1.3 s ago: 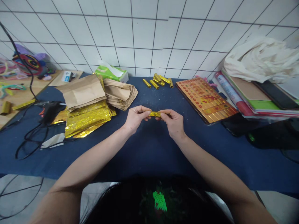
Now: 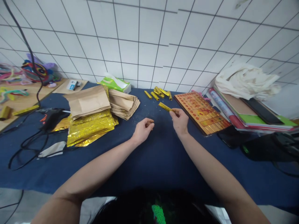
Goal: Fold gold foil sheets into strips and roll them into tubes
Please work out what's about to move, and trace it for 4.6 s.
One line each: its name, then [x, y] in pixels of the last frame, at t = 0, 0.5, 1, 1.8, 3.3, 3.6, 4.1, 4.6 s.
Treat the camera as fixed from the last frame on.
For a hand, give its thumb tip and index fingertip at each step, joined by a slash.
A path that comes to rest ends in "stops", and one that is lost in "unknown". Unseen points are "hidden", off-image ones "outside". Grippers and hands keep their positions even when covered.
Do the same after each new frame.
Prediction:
rolled gold foil tube: [165, 107] [171, 92] [164, 92] stops
gold foil sheet with brown paper backing: [123, 100] [123, 100] [123, 100] [123, 100] [163, 127] [163, 128] [163, 131] [162, 132]
left hand: [153, 125]/[154, 123] [153, 125]/[155, 124] [153, 125]/[155, 124] [154, 127]/[156, 127] [156, 137]/[155, 136] [156, 136]/[156, 138] [153, 133]/[155, 134] [152, 132]/[151, 132]
right hand: [171, 111]/[171, 110] [174, 94]/[175, 95] [168, 99]/[167, 102] [126, 108]/[129, 111] [174, 137]/[171, 137] [171, 138]/[169, 140] [172, 135]/[170, 137] [172, 135]/[171, 136]

